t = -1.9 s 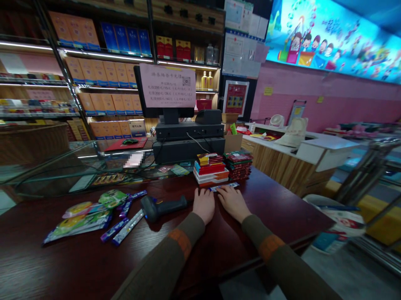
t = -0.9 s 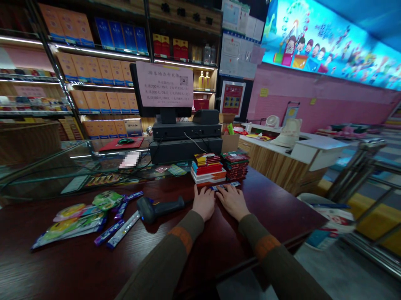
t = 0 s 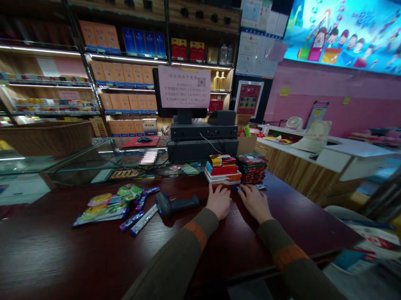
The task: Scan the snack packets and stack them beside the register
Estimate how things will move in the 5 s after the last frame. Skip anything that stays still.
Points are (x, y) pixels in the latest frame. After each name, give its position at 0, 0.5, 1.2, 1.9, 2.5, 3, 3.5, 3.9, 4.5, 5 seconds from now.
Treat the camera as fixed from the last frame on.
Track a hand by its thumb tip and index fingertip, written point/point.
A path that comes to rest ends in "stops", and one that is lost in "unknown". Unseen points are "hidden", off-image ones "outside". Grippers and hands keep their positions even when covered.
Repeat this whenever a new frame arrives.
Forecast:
blue and white snack stick packet: (145, 219) (145, 219) (145, 219) (145, 219) (145, 219) (145, 218) (151, 201) (158, 185) (163, 183) (162, 181)
left hand: (232, 199)/(232, 193) (208, 188)/(210, 183) (149, 180)/(155, 175) (134, 194)/(134, 185) (130, 194)/(130, 189) (153, 218)/(149, 207) (149, 204)/(146, 204) (154, 190)/(154, 188) (155, 190)/(157, 180) (148, 186)/(152, 179)
right hand: (241, 191)/(240, 185) (216, 188)/(212, 183) (181, 181)/(177, 179) (174, 184)/(169, 185) (176, 186)/(172, 187) (176, 187)/(173, 188) (175, 187)/(172, 188) (170, 184)/(170, 173) (172, 177)/(175, 177) (173, 177)/(177, 173)

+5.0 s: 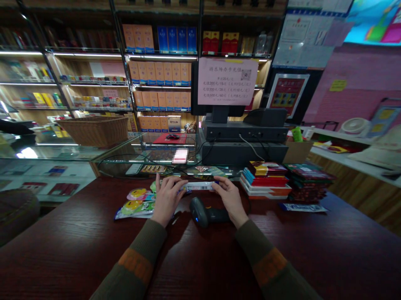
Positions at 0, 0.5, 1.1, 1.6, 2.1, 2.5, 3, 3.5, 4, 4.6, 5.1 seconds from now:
blue and white snack stick packet: (200, 186) (188, 181) (186, 180) (186, 180) (186, 180) (186, 179) (189, 180) (196, 183) (200, 186) (202, 185) (215, 187)
black handheld barcode scanner: (209, 214) (208, 213) (210, 205) (210, 206) (210, 204) (207, 215) stops
left hand: (184, 189)/(188, 182) (175, 187)/(176, 179) (173, 186)/(174, 178) (172, 185)/(174, 178) (172, 185)/(174, 178) (172, 185)/(174, 178) (174, 186)/(176, 178) (181, 188)/(183, 180) (181, 188)/(186, 179) (185, 189)/(185, 180) (193, 191)/(195, 186)
right hand: (212, 183)/(214, 178) (211, 220)/(207, 199) (214, 215)/(210, 199) (214, 217)/(210, 201) (214, 217)/(210, 200) (212, 227)/(205, 206) (213, 202)/(209, 195) (214, 185)/(214, 179) (215, 184)/(216, 185) (222, 184)/(224, 178) (236, 187)/(234, 186)

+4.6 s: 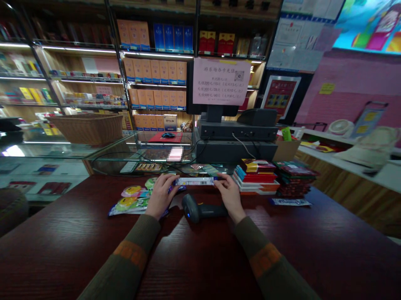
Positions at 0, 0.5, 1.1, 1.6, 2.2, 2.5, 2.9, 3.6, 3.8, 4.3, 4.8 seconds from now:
blue and white snack stick packet: (195, 181) (208, 183) (242, 190) (275, 196) (294, 205) (298, 203) (299, 201) (300, 204) (299, 209) stops
left hand: (179, 185)/(179, 177) (187, 187)/(188, 183) (218, 191)/(221, 188) (249, 199)/(253, 196) (271, 210)/(274, 204) (271, 206)/(278, 204) (274, 205)/(279, 204) (283, 209)/(285, 212) (285, 210)/(285, 213) (283, 211)/(280, 211) (273, 205)/(271, 207)
right hand: (215, 180)/(217, 175) (228, 183)/(227, 182) (262, 190)/(256, 187) (293, 194)/(285, 191) (307, 198)/(308, 199) (313, 199)/(306, 196) (317, 199)/(307, 195) (318, 206)/(306, 202) (317, 207)/(306, 203) (319, 208)/(309, 204) (305, 201)/(296, 201)

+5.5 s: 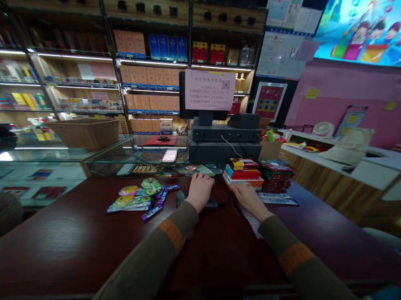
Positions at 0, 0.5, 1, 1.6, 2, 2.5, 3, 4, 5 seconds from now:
blue and white snack stick packet: hidden (119, 208) (119, 208) (119, 205) (133, 202) (134, 202) (137, 198) (171, 187) (183, 178)
left hand: (211, 184)/(213, 187) (175, 184)/(180, 184) (153, 195)/(158, 198) (142, 207)/(156, 199) (143, 207)/(148, 197) (142, 210)/(145, 199) (143, 201)/(145, 199) (162, 197)/(166, 191) (171, 185)/(173, 179)
right hand: (231, 186)/(229, 190) (203, 182)/(200, 184) (195, 183)/(191, 185) (175, 187)/(173, 193) (155, 200)/(154, 204) (149, 204)/(153, 204) (150, 195)/(151, 199) (190, 183)/(189, 185) (203, 181)/(200, 182)

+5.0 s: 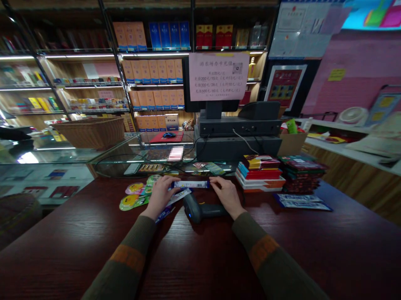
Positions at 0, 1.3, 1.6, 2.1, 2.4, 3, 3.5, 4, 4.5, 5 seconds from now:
blue and white snack stick packet: (191, 184) (179, 180) (180, 180) (180, 179) (179, 179) (180, 179) (187, 180) (191, 183) (194, 185) (198, 186)
black handheld barcode scanner: (202, 210) (204, 205) (207, 200) (208, 201) (207, 204) (205, 209) stops
left hand: (178, 187)/(180, 180) (166, 186)/(166, 179) (166, 186)/(166, 178) (166, 185)/(165, 178) (166, 185)/(165, 178) (167, 185)/(166, 178) (173, 186)/(172, 179) (177, 188)/(178, 181) (175, 185)/(176, 183) (178, 186)/(182, 182)
right hand: (213, 183)/(210, 183) (214, 212)/(205, 196) (216, 209)/(208, 196) (217, 210)/(209, 197) (215, 212)/(207, 193) (210, 221)/(204, 196) (218, 193)/(207, 184) (217, 192)/(208, 183) (215, 190)/(210, 184) (217, 189)/(211, 179)

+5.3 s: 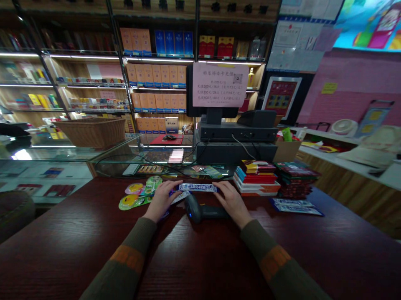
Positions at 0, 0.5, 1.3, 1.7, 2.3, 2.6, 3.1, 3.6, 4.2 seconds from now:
blue and white snack stick packet: (197, 187) (203, 189) (240, 193) (263, 197) (290, 200) (290, 199) (292, 200) stops
left hand: (182, 192)/(183, 182) (187, 192)/(189, 185) (222, 196)/(224, 188) (245, 201)/(245, 194) (274, 203)/(273, 197) (274, 201)/(274, 193) (276, 204)/(275, 195) stops
right hand: (217, 192)/(211, 184) (222, 193)/(217, 185) (260, 198)/(254, 190) (284, 203)/(277, 194) (312, 204)/(304, 194) (314, 202)/(307, 193) (316, 203)/(308, 194) (315, 206)/(305, 195) (321, 209)/(307, 195)

